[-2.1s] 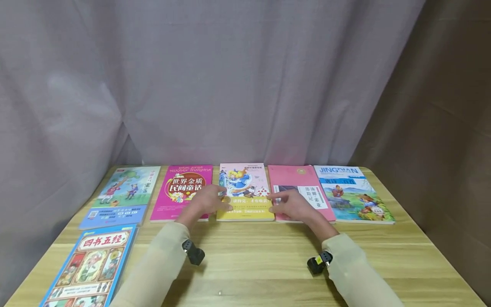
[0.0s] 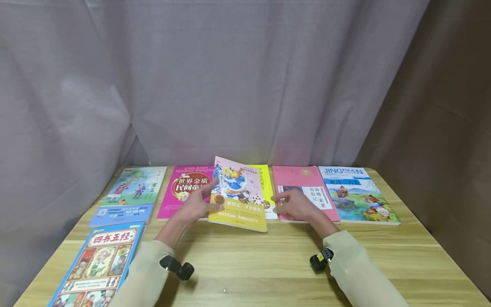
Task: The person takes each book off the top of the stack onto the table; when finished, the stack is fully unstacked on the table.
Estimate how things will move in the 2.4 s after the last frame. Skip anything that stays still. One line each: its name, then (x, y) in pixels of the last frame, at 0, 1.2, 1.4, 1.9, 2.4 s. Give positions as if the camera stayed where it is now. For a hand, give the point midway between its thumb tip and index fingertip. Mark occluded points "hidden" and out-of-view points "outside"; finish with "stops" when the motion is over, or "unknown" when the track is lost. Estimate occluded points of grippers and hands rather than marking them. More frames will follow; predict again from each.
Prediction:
pink and yellow Alice in Wonderland book: (239, 193) (194, 223) (189, 240) (177, 266) (174, 266)
left hand: (230, 192) (178, 227) (172, 244) (160, 269) (157, 270)

